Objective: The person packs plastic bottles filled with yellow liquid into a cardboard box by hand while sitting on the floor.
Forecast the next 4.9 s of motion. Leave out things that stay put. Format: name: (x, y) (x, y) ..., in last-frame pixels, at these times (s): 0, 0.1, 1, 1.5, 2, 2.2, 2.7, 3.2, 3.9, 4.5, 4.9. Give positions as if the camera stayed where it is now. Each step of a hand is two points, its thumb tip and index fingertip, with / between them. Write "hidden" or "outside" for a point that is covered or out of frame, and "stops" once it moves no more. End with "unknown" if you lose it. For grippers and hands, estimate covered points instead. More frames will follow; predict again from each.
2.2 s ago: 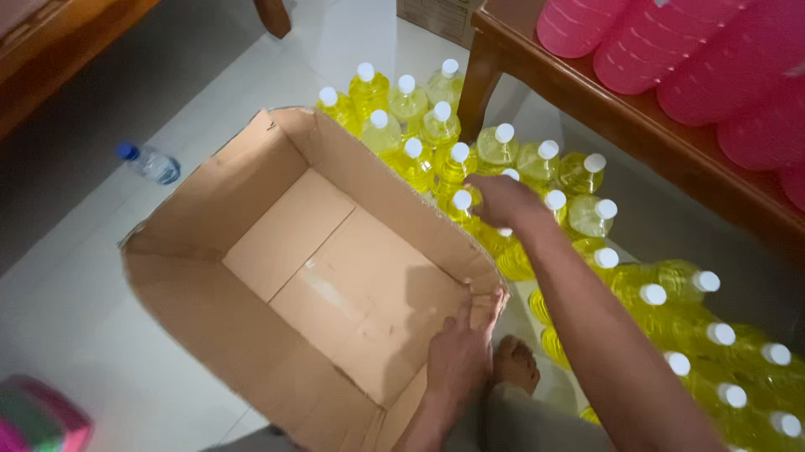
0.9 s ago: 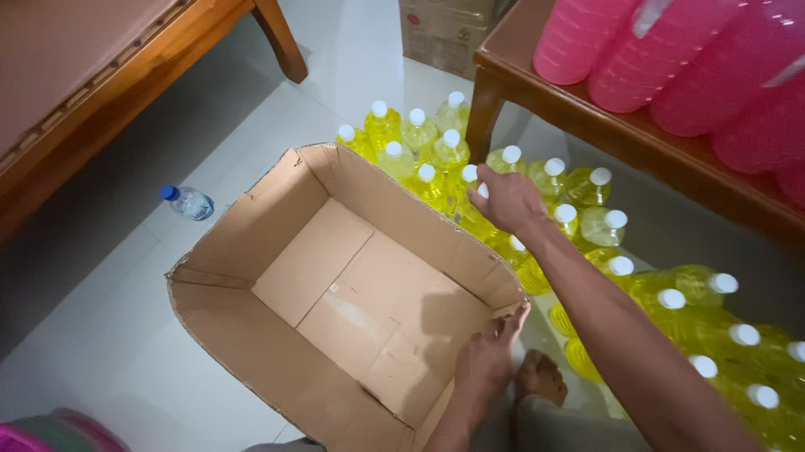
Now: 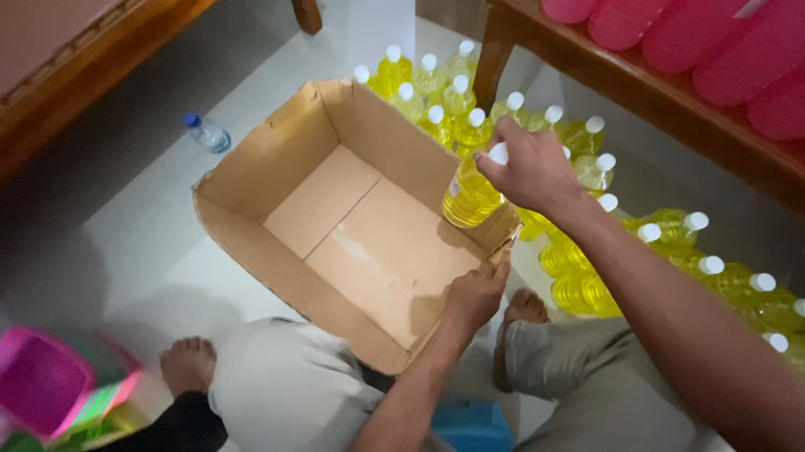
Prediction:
open cardboard box: (352, 226) (352, 224) (354, 224) (354, 221) (355, 221) (352, 223) (336, 234) (332, 237) stops
yellow liquid bottle with white cap: (474, 191) (465, 201) (468, 251) (466, 253) (468, 251) (456, 245) stops
left hand: (494, 280)/(504, 265) (478, 301)/(488, 270) (467, 305)/(476, 277) (465, 308)/(475, 279) (464, 305)/(474, 277) (463, 308)/(472, 280) (453, 307)/(462, 278) (453, 309)/(459, 280) (428, 151)/(397, 152) (406, 148)/(370, 131) (405, 144)/(370, 126)
right hand: (477, 158)/(498, 150) (460, 174)/(482, 165) (465, 240)/(472, 236) (470, 245)/(477, 238) (468, 236)/(469, 229) (491, 203)/(489, 165) (482, 217)/(472, 194) (475, 213)/(470, 198) (442, 146)/(448, 142) (427, 134)/(432, 125) (424, 132)/(432, 125)

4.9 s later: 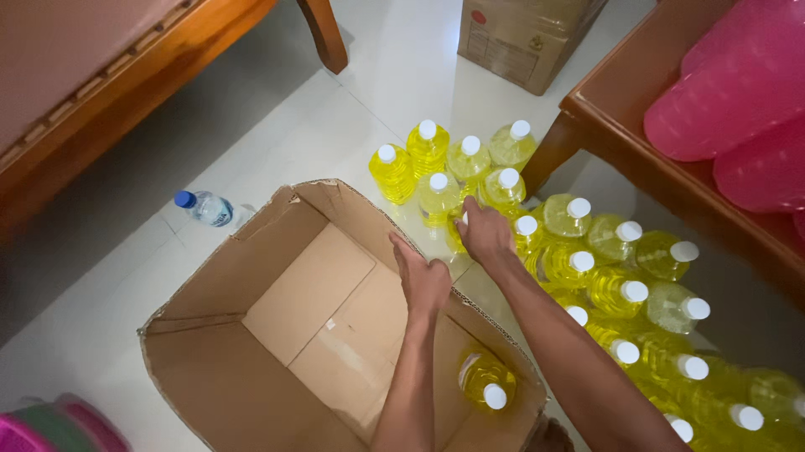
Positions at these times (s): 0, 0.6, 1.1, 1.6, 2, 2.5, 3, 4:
open cardboard box: (337, 333) (337, 333) (337, 333) (349, 314) (346, 317) (345, 328) stops
yellow liquid bottle with white cap: (460, 230) (471, 235) (471, 362) outside outside (440, 448) outside outside
left hand: (433, 268)/(391, 231) (430, 251)/(387, 235) outside/(446, 406) outside outside outside outside outside
right hand: (457, 224)/(468, 216) (465, 210)/(484, 200) (480, 314)/(509, 297) outside/(445, 441) (444, 437)/(447, 414) (450, 444)/(444, 421) outside/(437, 428) (485, 383)/(491, 361)

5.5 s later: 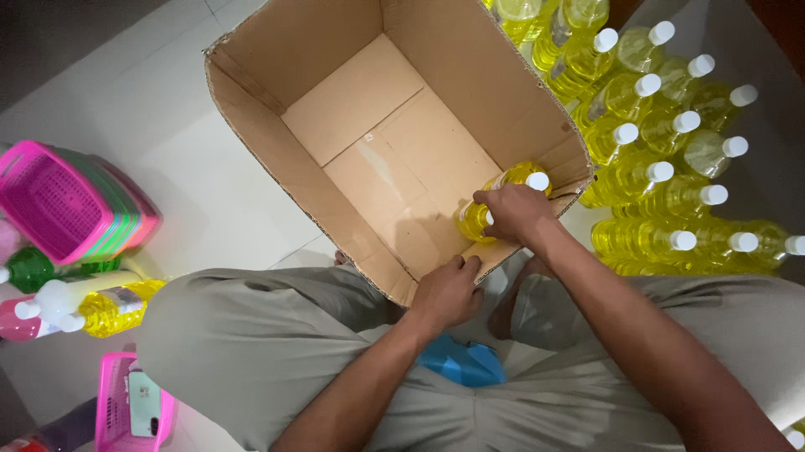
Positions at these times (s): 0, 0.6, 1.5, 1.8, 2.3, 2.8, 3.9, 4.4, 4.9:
open cardboard box: (392, 132) (399, 127) (395, 84) (395, 84) (395, 84) (395, 84) (403, 124) (402, 131) (405, 135)
pale yellow liquid bottle with white cap: (517, 15) (517, 15) (517, 15) (513, 9) (513, 12) (527, 5) (467, 194) (436, 232) (440, 254)
left hand: (477, 291)/(474, 268) (485, 291)/(476, 267) outside (497, 13)/outside (500, 20)/outside (493, 29)/outside (475, 299)/(458, 282) (435, 297)/(434, 298) (431, 301)/(430, 299)
right hand: (486, 230)/(477, 204) (489, 171)/(491, 173) outside (515, 0)/outside (516, 2)/outside outside (477, 144)/(500, 134) (440, 215)/(457, 203) (444, 245)/(454, 229)

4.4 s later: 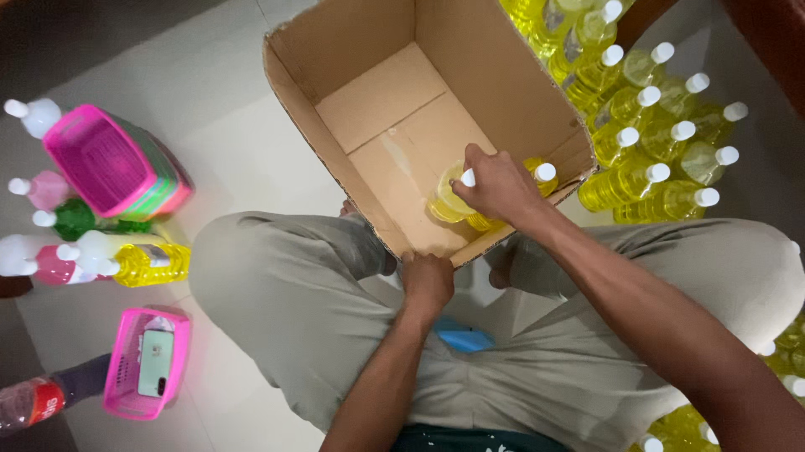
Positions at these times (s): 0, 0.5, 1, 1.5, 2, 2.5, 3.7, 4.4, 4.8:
open cardboard box: (425, 119) (427, 124) (427, 129) (428, 132) (427, 129) (427, 127) (397, 130) stops
pale yellow liquid bottle with white cap: (453, 195) (453, 226) (449, 230) (450, 230) (454, 226) (455, 227) (465, 229) stops
left hand: (443, 271)/(442, 273) (440, 275)/(438, 275) (429, 279)/(433, 273) (438, 282)/(433, 276) (439, 280)/(433, 272) (450, 284)/(436, 272) (500, 112)/(484, 99) (481, 12)/outside (481, 7)/outside
right hand: (457, 182)/(473, 173) (456, 219)/(467, 207) (457, 233)/(451, 215) (455, 231)/(448, 218) (464, 231)/(452, 210) (461, 237)/(445, 209) (534, 57)/(537, 57) outside outside

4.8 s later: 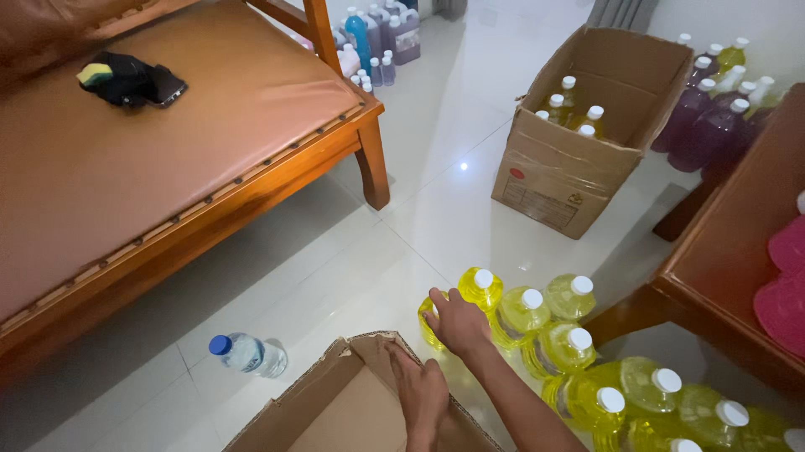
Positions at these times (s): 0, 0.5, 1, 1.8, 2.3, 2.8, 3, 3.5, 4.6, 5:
open cardboard box: (365, 408) (365, 408) (365, 408) (387, 435) (417, 422) (428, 442) (431, 449) outside outside outside
yellow liquid bottle with white cap: (434, 321) (447, 335) (500, 394) outside outside outside outside outside outside outside
left hand: (426, 365)/(387, 343) (426, 365)/(384, 341) (431, 348)/(402, 346) outside outside outside outside outside outside outside
right hand: (427, 311)/(437, 299) (438, 319)/(453, 313) (492, 365)/(510, 340) outside outside outside outside outside outside outside

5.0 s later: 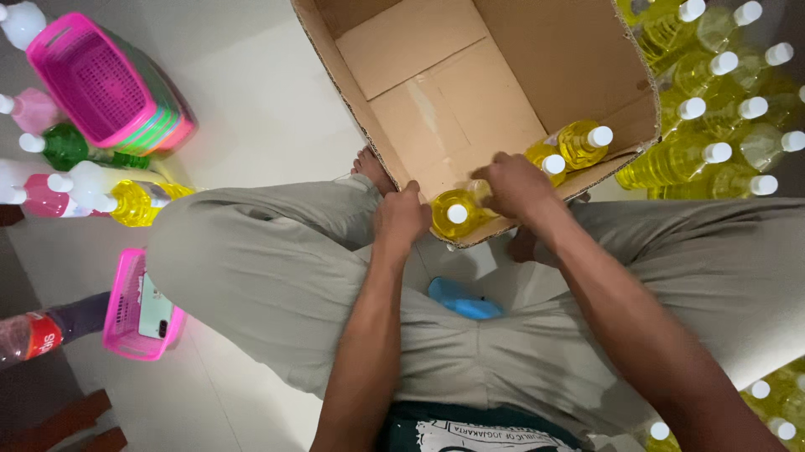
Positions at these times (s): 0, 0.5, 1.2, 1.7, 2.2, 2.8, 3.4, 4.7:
open cardboard box: (475, 90) (480, 92) (466, 82) (479, 69) (445, 66) stops
pale yellow liquid bottle with white cap: (488, 195) (494, 192) (503, 185) stops
yellow liquid bottle with white cap: (454, 215) (455, 215) (451, 216) (452, 204) (456, 197) stops
left hand: (422, 208)/(415, 194) (444, 217)/(417, 194) (432, 213)/(415, 174) (428, 193)/(426, 152) (447, 158)/(418, 124) outside outside outside
right hand: (481, 202)/(475, 182) (500, 195)/(501, 179) (459, 225)/(459, 212) (454, 214)/(451, 198) (487, 177)/(478, 164) outside/(638, 6) outside outside

